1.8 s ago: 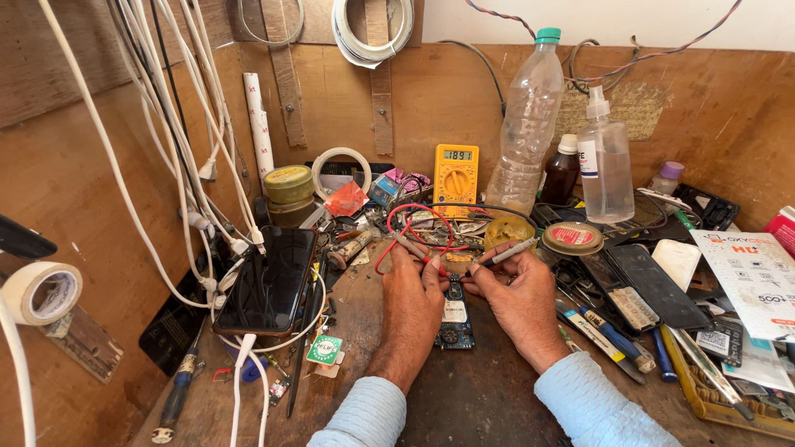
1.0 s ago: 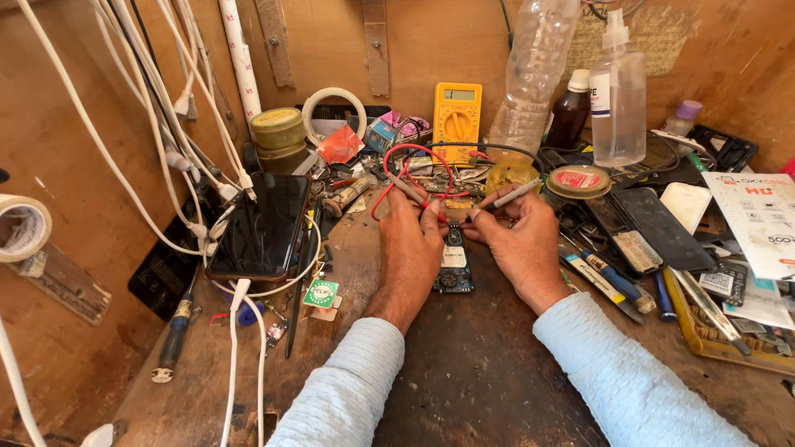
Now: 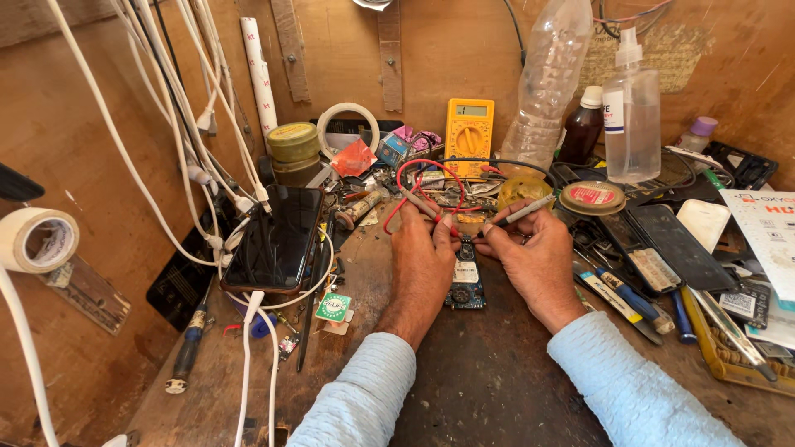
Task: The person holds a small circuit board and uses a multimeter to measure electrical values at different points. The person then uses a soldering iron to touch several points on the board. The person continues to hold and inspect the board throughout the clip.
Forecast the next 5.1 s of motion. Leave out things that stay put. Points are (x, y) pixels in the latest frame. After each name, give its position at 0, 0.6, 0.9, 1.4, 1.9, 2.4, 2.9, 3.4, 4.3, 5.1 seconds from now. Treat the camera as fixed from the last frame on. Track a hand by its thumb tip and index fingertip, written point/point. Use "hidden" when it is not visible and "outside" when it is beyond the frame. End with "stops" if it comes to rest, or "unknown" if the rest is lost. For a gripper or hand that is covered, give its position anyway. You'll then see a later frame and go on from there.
small blue circuit board with white label: (466, 272) (466, 272) (466, 272) (466, 272) (466, 272) (466, 272) (466, 272) (459, 256) (449, 257) (450, 258)
red multimeter probe: (427, 210) (425, 209) (426, 208) (449, 179) (370, 161) (363, 162) (384, 196) stops
black multimeter probe: (522, 212) (521, 213) (520, 213) (456, 179) (392, 173) (401, 173) (400, 187) stops
left hand: (447, 217)/(433, 215) (448, 217)/(432, 213) (447, 215)/(434, 210) (472, 194)/(462, 204) (399, 187)/(388, 190) (402, 189)/(384, 188) (447, 210)/(431, 216) (452, 287)/(427, 226) (455, 280)/(422, 211) (442, 287)/(432, 226)
right hand: (489, 227)/(496, 219) (490, 226)/(496, 218) (489, 226)/(496, 218) (476, 224)/(474, 201) (486, 208)/(494, 200) (486, 208)/(491, 204) (490, 205)/(496, 203) (491, 207)/(496, 205) (505, 216)/(512, 216) (510, 258)/(515, 249)

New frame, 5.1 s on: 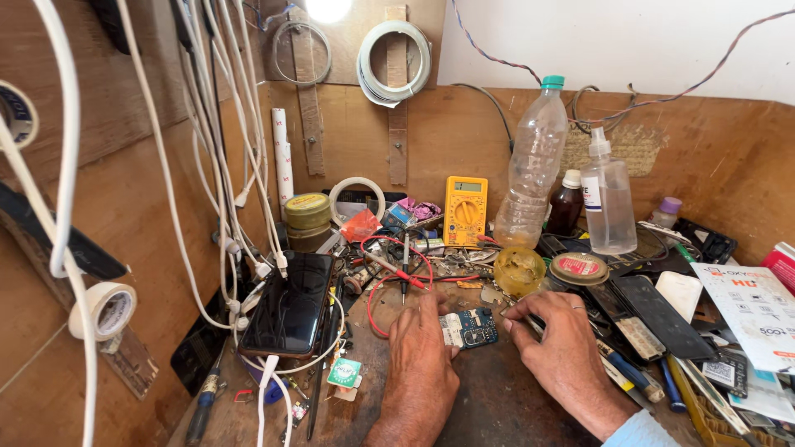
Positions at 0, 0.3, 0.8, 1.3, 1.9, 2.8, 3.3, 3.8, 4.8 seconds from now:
small blue circuit board with white label: (460, 329) (462, 329) (464, 330) (464, 329) (465, 330) (471, 306) (478, 309) (458, 293) (444, 283)
purple-handled soldering iron: hidden hidden hidden hidden hidden outside outside outside (551, 329)
left hand: (449, 356)/(440, 296) (448, 357)/(444, 295) (450, 357)/(444, 296) (448, 358)/(445, 301) (450, 354)/(445, 297) (447, 312)/(412, 271) (451, 314)/(421, 270) (449, 293)/(422, 247) (445, 289)/(418, 248)
right hand: (512, 327)/(516, 319) (501, 323)/(509, 315) (499, 323)/(505, 321) (502, 322)/(506, 321) (479, 319)/(482, 311) (741, 359)/(736, 344) outside unknown

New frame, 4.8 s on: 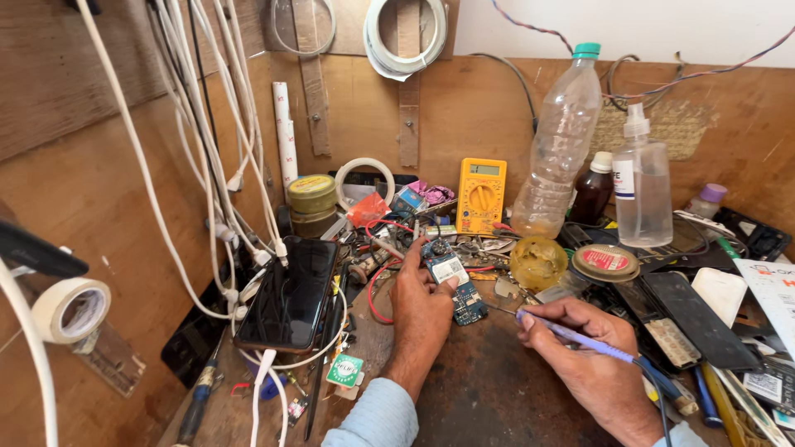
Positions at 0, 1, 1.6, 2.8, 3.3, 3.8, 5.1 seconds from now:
purple-handled soldering iron: (571, 335) (565, 347) stops
right hand: (527, 324)/(523, 317) (523, 340)/(521, 327) stops

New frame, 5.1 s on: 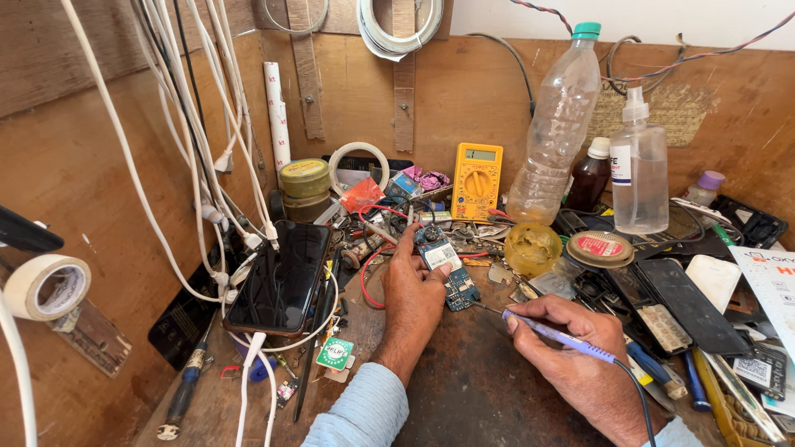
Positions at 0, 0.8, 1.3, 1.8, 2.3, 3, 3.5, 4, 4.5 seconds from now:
purple-handled soldering iron: (555, 335) (555, 335) (555, 335) (556, 335) (574, 328) (561, 333) (559, 333) stops
right hand: (513, 327)/(512, 314) (514, 327)/(513, 313) (514, 329)/(513, 314) (514, 328)/(513, 314) (526, 315)/(527, 305) (517, 324)/(516, 314) (516, 325)/(516, 318) (513, 324)/(512, 313) (512, 326)/(511, 314)

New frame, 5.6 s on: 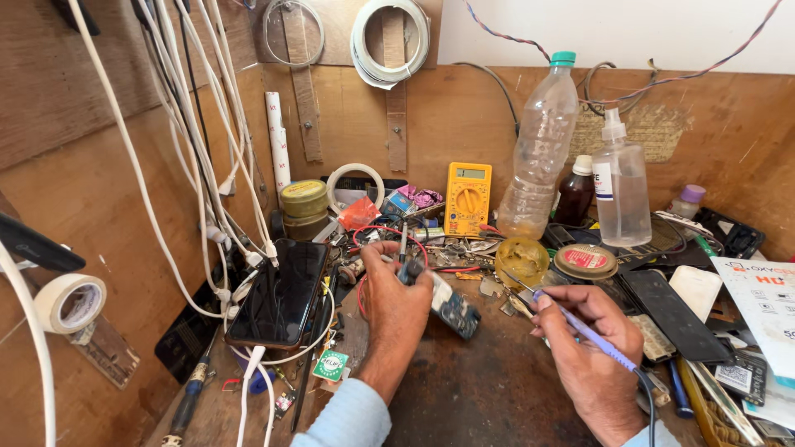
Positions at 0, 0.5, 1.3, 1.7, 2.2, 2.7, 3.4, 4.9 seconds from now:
purple-handled soldering iron: (579, 327) (566, 328) (548, 326) (547, 329) (541, 331) stops
left hand: (426, 272)/(396, 249) (460, 330)/(438, 293) (434, 313)/(433, 277) stops
right hand: (545, 302)/(544, 294) (531, 308)/(532, 296) (512, 317)/(511, 309) (509, 320)/(508, 313) (502, 322)/(503, 315) stops

